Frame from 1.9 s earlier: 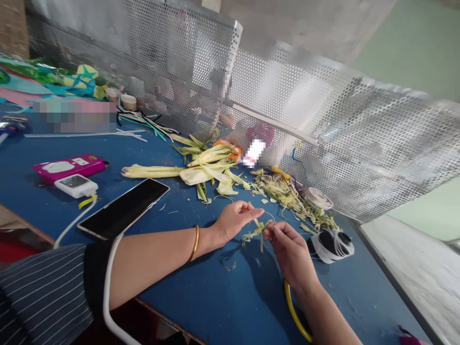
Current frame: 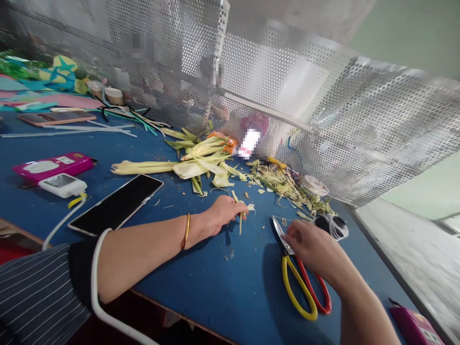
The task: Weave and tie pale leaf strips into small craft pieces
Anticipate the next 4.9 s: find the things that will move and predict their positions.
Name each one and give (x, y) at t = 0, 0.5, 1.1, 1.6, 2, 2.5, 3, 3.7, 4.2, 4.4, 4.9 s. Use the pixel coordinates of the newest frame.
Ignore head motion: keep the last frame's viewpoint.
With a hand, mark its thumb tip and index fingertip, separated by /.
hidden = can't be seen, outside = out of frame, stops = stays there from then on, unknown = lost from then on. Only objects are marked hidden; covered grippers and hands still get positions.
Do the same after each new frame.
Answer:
small woven leaf craft piece: (241, 210) (239, 201) (238, 198) (237, 193) (240, 195) (240, 197) (237, 198) (248, 200) (251, 207) (252, 210) (259, 212)
scissors with red and yellow handles: (295, 265) (293, 263) (308, 235) (272, 230) (272, 232) (269, 233) (267, 233) (284, 217) (279, 220) (278, 223) (286, 220)
left hand: (247, 210)/(244, 218) (242, 198)/(238, 204) (240, 197)/(237, 202) (241, 191)/(237, 197) (243, 194)/(241, 200) (243, 196)/(242, 200) (243, 194)/(242, 198) (258, 203)/(252, 202) (266, 211)/(258, 210) (267, 214)/(258, 210) (259, 202)/(255, 209)
right hand: (285, 234)/(289, 238) (299, 268)/(291, 248) (292, 236)/(288, 220) (260, 234)/(263, 219) (258, 234)/(260, 220) (256, 232)/(255, 222) (254, 233)/(257, 231) (269, 218)/(271, 207) (266, 219)/(267, 217) (267, 220)/(264, 213) (272, 217)/(273, 207)

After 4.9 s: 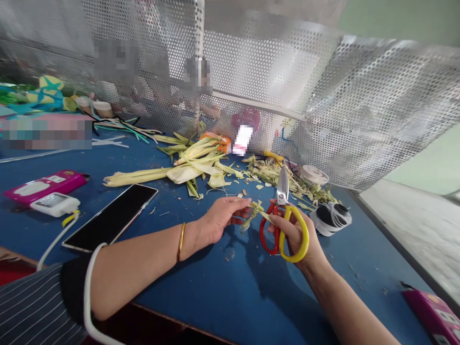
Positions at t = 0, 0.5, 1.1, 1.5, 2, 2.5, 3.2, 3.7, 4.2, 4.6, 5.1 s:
small woven leaf craft piece: (256, 209) (257, 209) (257, 218) (237, 193) (238, 192) (239, 193) (238, 193) (238, 193) (242, 195) (248, 207) (254, 214)
scissors with red and yellow handles: (283, 215) (287, 214) (285, 215) (289, 218) (281, 228) (280, 228) (278, 228) (279, 227) (283, 214) (274, 216) (273, 221)
left hand: (254, 199)/(252, 207) (251, 207)/(249, 204) (262, 219)/(260, 219) (243, 189)/(237, 193) (242, 189)/(237, 194) (242, 189)/(237, 194) (241, 188)/(239, 192) (242, 188)/(239, 193) (244, 189)/(243, 194) (254, 203)/(251, 202) (261, 209)/(255, 213)
right hand: (268, 213)/(270, 202) (272, 212)/(274, 200) (270, 213)/(270, 200) (278, 232)/(273, 205) (266, 232)/(265, 213) (267, 231)/(264, 215) (266, 231)/(266, 214) (266, 230)/(263, 214) (268, 218)/(271, 205) (260, 219)/(266, 205) (259, 219)/(263, 211)

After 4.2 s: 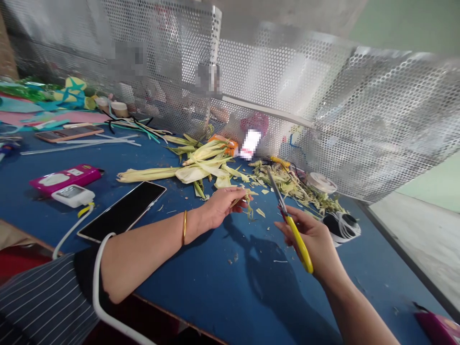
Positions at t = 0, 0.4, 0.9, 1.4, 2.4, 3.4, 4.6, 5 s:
small woven leaf craft piece: (249, 197) (254, 210) (260, 217) (265, 224) (269, 219) (247, 197) (248, 201) (247, 201)
scissors with red and yellow handles: (289, 219) (280, 221) (279, 226) (281, 235) (280, 236) (294, 234) (288, 234) (287, 233)
left hand: (251, 192)/(250, 197) (260, 206)/(257, 206) (267, 213)/(261, 216) (268, 222)/(273, 214) (269, 220)/(270, 220) (242, 188)/(243, 194) (245, 189)/(245, 195) (246, 190)/(246, 196)
right hand: (274, 223)/(277, 210) (266, 223)/(272, 210) (265, 222)/(269, 215) (270, 228)/(264, 223) (272, 223)/(266, 227) (281, 238)/(279, 219) (276, 239)/(275, 218) (275, 237)/(273, 218)

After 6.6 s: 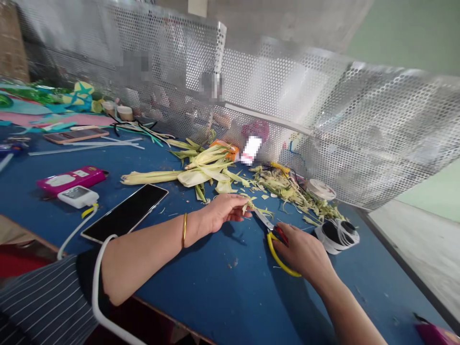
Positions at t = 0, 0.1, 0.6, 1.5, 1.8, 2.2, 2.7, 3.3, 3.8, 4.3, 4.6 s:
small woven leaf craft piece: (249, 204) (250, 205) (261, 226) (261, 225) (263, 228) (259, 222) (258, 219) (257, 212) (258, 213) (261, 219) (260, 219)
left hand: (250, 200)/(249, 205) (254, 202)/(250, 207) (265, 224)/(262, 227) (263, 220)/(258, 224) (268, 227)/(261, 228) (263, 218)/(257, 223) (261, 216)/(254, 221) (268, 223)/(262, 221) (266, 222)/(260, 223) (272, 228)/(262, 228) (269, 225)/(261, 227)
right hand: (276, 238)/(276, 230) (277, 235)/(276, 230) (261, 231)/(261, 235) (266, 230)/(265, 230) (270, 230)/(266, 237) (263, 232)/(263, 228) (267, 231)/(266, 228) (264, 227)/(261, 230) (263, 231)/(263, 237) (263, 234)/(263, 242) (260, 233)/(262, 236)

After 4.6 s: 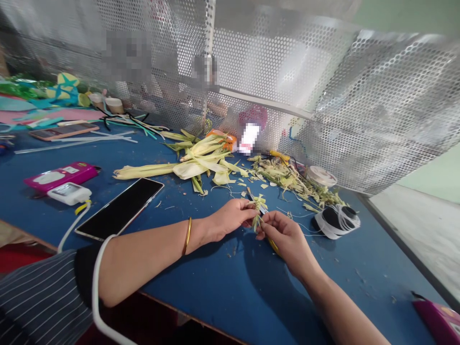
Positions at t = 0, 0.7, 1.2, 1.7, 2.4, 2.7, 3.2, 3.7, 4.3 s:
small woven leaf craft piece: (258, 208) (259, 209) (260, 210) (257, 208) (257, 208) (262, 216) (261, 219) (274, 213) (288, 205)
left hand: (267, 214)/(259, 216) (268, 220)/(256, 220) (270, 220)/(259, 222) (266, 218)/(253, 223) (268, 216)/(253, 219) (269, 225)/(258, 230) (259, 229)/(252, 236) (268, 216)/(265, 231) (264, 236)/(263, 231)
right hand: (258, 222)/(260, 225) (259, 220)/(261, 231) (258, 223)/(263, 236) (257, 221)/(264, 236) (263, 221)/(266, 235) (262, 217)/(266, 208) (257, 221)/(266, 212) (270, 211)/(280, 205) (284, 204)/(294, 202)

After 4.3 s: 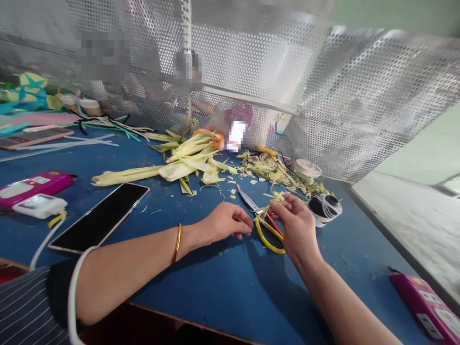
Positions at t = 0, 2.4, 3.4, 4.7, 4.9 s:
left hand: (253, 231)/(252, 227) (219, 181)/(222, 183) (219, 165)/(222, 167) (244, 193)/(244, 206) (244, 196)/(246, 203)
right hand: (270, 199)/(280, 196) (275, 277)/(264, 261) (241, 220)/(246, 216) (249, 196)/(251, 203) (249, 195)/(252, 202)

